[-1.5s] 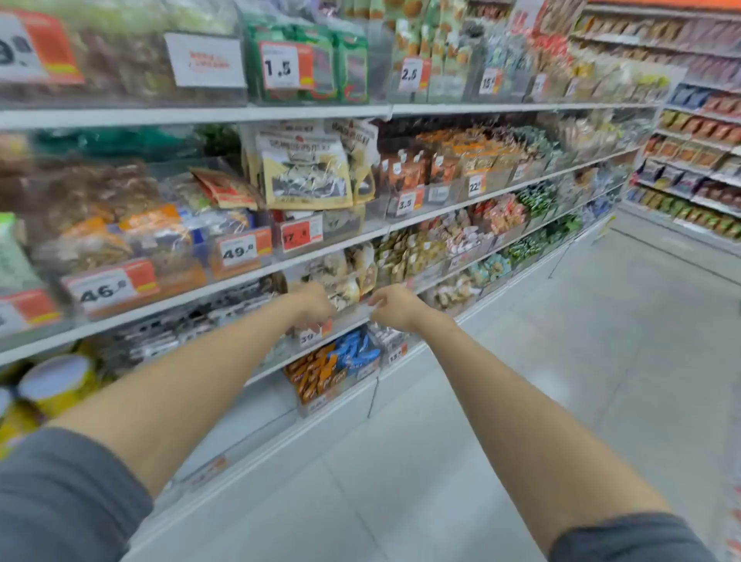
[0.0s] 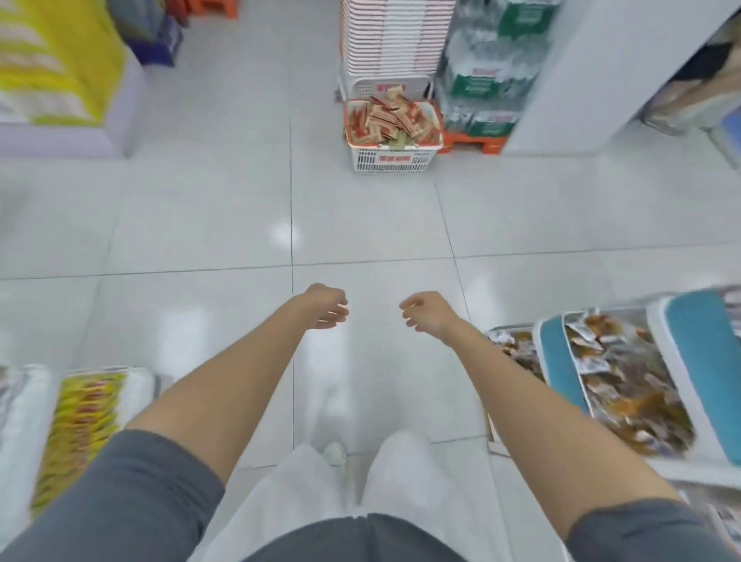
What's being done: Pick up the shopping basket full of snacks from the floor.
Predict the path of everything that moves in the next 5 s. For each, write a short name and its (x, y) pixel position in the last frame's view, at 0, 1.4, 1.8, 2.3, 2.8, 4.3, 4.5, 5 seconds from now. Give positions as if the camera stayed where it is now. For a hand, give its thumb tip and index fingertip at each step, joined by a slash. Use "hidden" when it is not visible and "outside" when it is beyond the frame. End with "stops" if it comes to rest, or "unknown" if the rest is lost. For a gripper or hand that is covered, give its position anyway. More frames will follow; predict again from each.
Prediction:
white shopping basket with orange handles: (393, 133) (393, 133) (393, 133) (393, 133) (397, 136) (411, 102) (416, 94) (425, 116)
left hand: (342, 302)/(346, 308) (356, 37)/(357, 42) (361, 47)/(363, 47) (365, 80)/(368, 75) (384, 101)/(381, 108) (408, 72)/(406, 73) (423, 63)/(416, 70) (467, 72)/(460, 82)
right hand: (409, 313)/(400, 314) (399, 59)/(398, 57) (411, 63)/(408, 63) (414, 111)/(411, 111) (412, 147)/(414, 152) (432, 122)/(432, 123) (438, 112)/(437, 117) (425, 154)/(423, 162)

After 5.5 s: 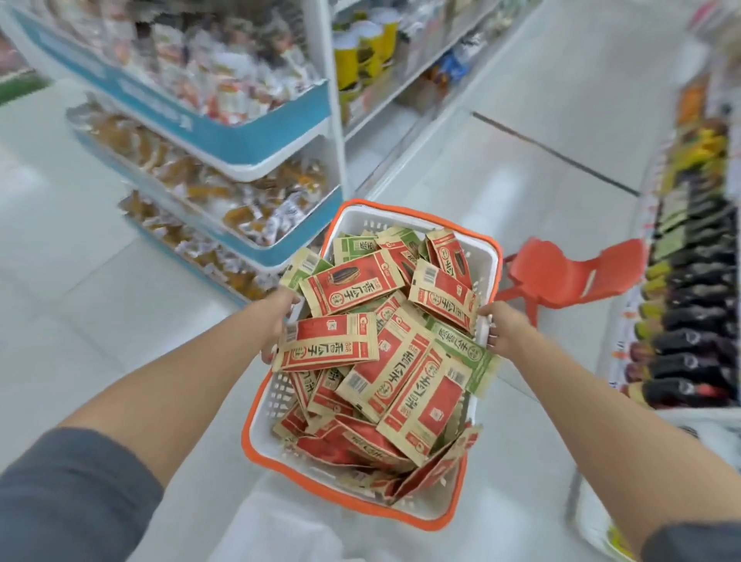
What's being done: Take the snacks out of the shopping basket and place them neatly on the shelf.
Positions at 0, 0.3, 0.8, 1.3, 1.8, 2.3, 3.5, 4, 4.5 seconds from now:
white shopping basket with orange handles: (374, 362) (436, 251) (478, 145) (481, 125) (470, 160) (452, 203) (450, 209) stops
red sunflower seed packet: (352, 283) (352, 283) (352, 283) (352, 283) (352, 283) (352, 283) (352, 283) (352, 283) (436, 189)
left hand: (302, 306)/(300, 319) (388, 198)/(379, 210) (438, 119)/(436, 118) (448, 107)/(446, 110) (436, 146)/(435, 149) (424, 191)/(424, 190) (420, 190)/(423, 194) (443, 197)/(442, 201) (424, 189)/(424, 190)
right hand: (477, 318)/(482, 318) (529, 245)/(531, 253) (541, 159)/(542, 167) (525, 143)/(527, 152) (507, 175)/(504, 184) (487, 210)/(480, 221) (437, 178)/(435, 182) (451, 181)/(444, 181) (441, 187)/(438, 184)

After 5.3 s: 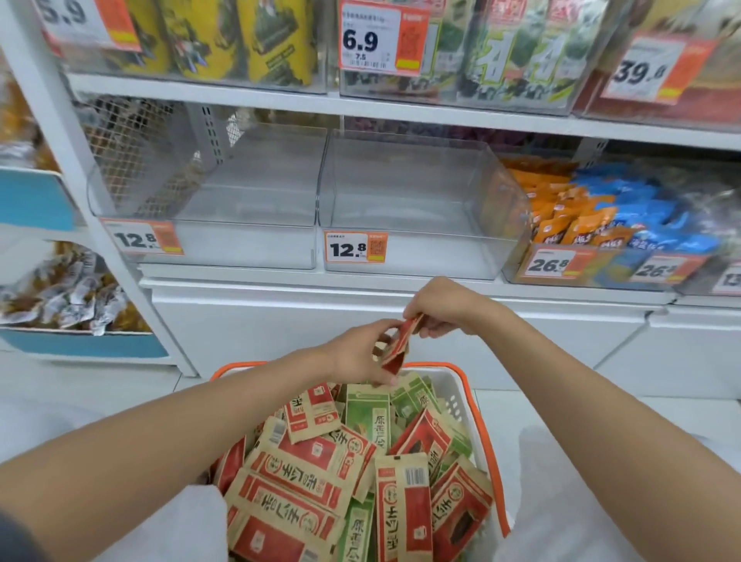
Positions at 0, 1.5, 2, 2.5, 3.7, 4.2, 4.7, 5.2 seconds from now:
red sunflower seed packet: (401, 342) (277, 252) (206, 162) (196, 158) (194, 151) stops
left hand: (399, 388)/(401, 323) (259, 239)/(268, 242) (186, 150)/(189, 152) (188, 168)/(189, 150) (198, 177)/(193, 158) (199, 183)/(203, 188) (300, 320)/(292, 320) (338, 373)/(340, 373)
right hand: (409, 313)/(408, 324) (289, 278)/(287, 261) (216, 175)/(220, 163) (213, 171)/(220, 160) (204, 180)/(201, 168) (236, 181)/(231, 173) (324, 314)/(317, 307) (376, 391)/(375, 395)

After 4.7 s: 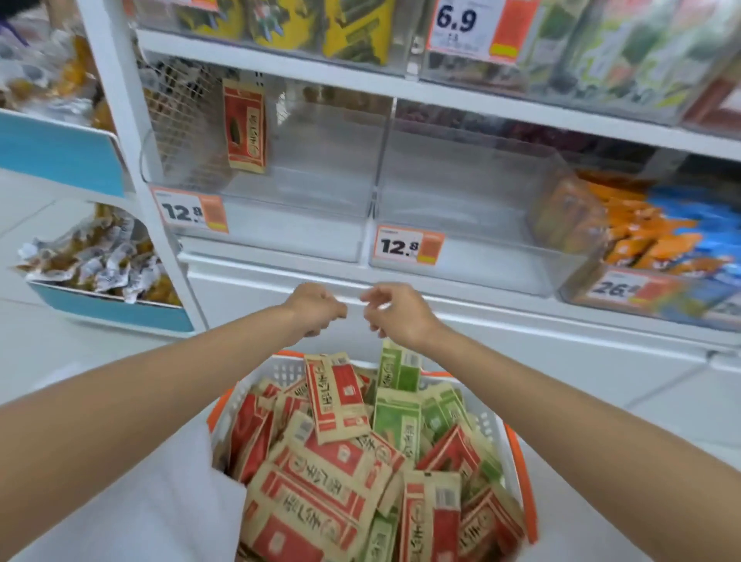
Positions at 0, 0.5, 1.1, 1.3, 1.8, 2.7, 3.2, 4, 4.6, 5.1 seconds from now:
green sunflower seed packet: (397, 426) (399, 426) (419, 349) (440, 316) (507, 179) (514, 180) (521, 179) (519, 180) (508, 228) (508, 228)
left hand: (342, 315)/(334, 315) (373, 376)/(374, 375) (407, 338)/(401, 339) (429, 307)/(427, 305) (496, 173)/(485, 174) (499, 182)/(497, 176) (507, 183)/(501, 180) (503, 196)/(493, 191) (474, 199)/(471, 199) (364, 338)/(364, 337)
right hand: (369, 313)/(362, 304) (408, 399)/(407, 404) (423, 343)/(430, 316) (443, 322)/(439, 310) (507, 191)/(509, 187) (547, 197)/(543, 185) (551, 223)/(536, 190) (551, 218)/(534, 196) (528, 206)/(517, 205) (421, 364)/(409, 345)

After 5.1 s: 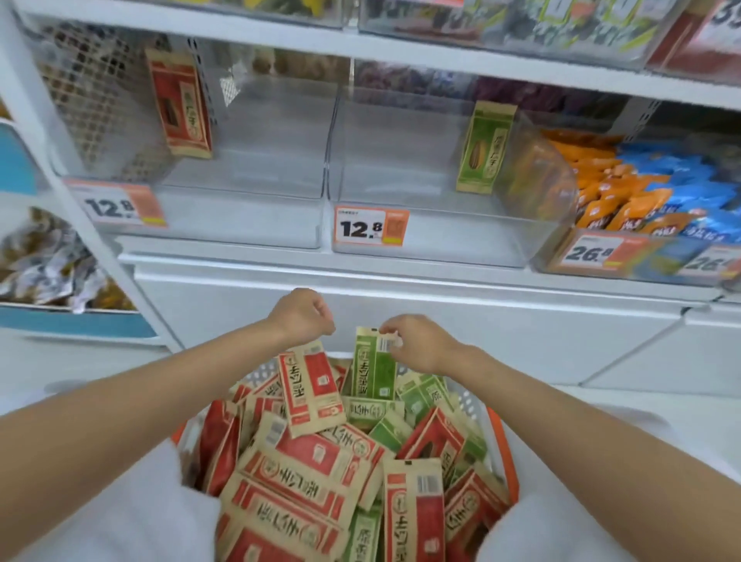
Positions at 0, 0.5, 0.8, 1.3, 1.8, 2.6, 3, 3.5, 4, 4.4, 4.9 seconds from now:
green sunflower seed packet: (485, 147) (485, 147) (485, 147) (485, 147) (485, 147) (485, 147) hidden hidden hidden (478, 118) (490, 105)
green sunflower seed packet: (374, 364) (372, 350) (375, 324) (380, 341) (392, 307) (490, 181) (479, 194) (483, 155) (491, 147) stops
left hand: (330, 329)/(329, 328) (352, 360)/(346, 335) (372, 373)/(358, 314) (357, 325)/(342, 315) (381, 283)/(379, 281) (481, 168)/(480, 157) (470, 188)/(476, 176) (476, 161)/(470, 134) (482, 147)/(464, 132) (478, 159)/(467, 149) (479, 164)/(466, 162)
right hand: (394, 349)/(382, 331) (386, 325)/(383, 332) (403, 308)/(400, 304) (437, 343)/(397, 346) (409, 313)/(405, 306) (486, 181)/(494, 181) (481, 201)/(487, 192) (503, 168)/(503, 174) (531, 145)/(525, 132) (510, 160)/(519, 121) (505, 163)/(513, 134)

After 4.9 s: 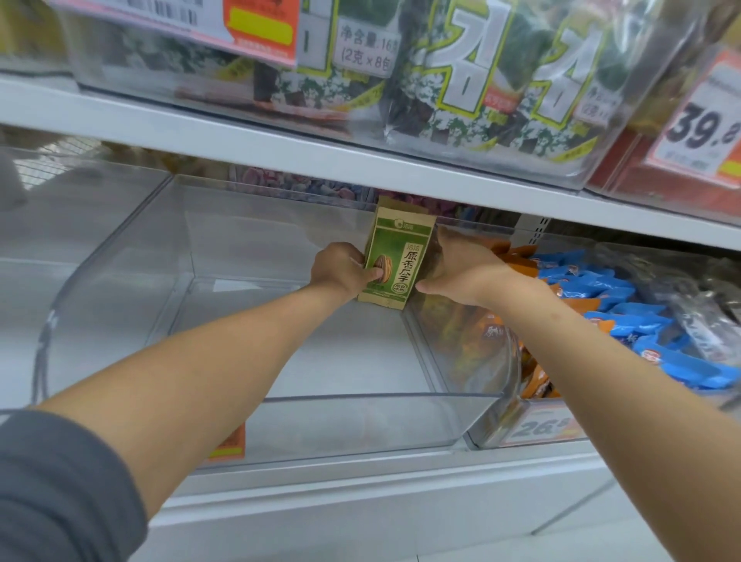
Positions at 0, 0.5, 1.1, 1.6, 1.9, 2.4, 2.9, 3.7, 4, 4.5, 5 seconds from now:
green sunflower seed packet: (390, 205) (391, 220) (391, 238) stops
green sunflower seed packet: (396, 258) (390, 258) (358, 466) (358, 466) (358, 466) (358, 466) (358, 466) (358, 466) (374, 364) (380, 332) (381, 268)
green sunflower seed packet: outside outside outside outside outside outside outside (405, 315) (401, 333) (401, 301) (398, 283)
left hand: (384, 274)/(367, 271) (378, 279)/(346, 269) (244, 521)/(225, 543) outside outside outside outside (396, 299)/(383, 290) (392, 323)/(380, 316) (395, 291)/(377, 271) (374, 286)/(341, 271)
right hand: (414, 283)/(421, 244) (422, 263)/(425, 230) (311, 501)/(294, 474) outside outside outside outside (445, 278)/(438, 269) (456, 282)/(440, 272) (457, 272)/(449, 247) (456, 269)/(451, 243)

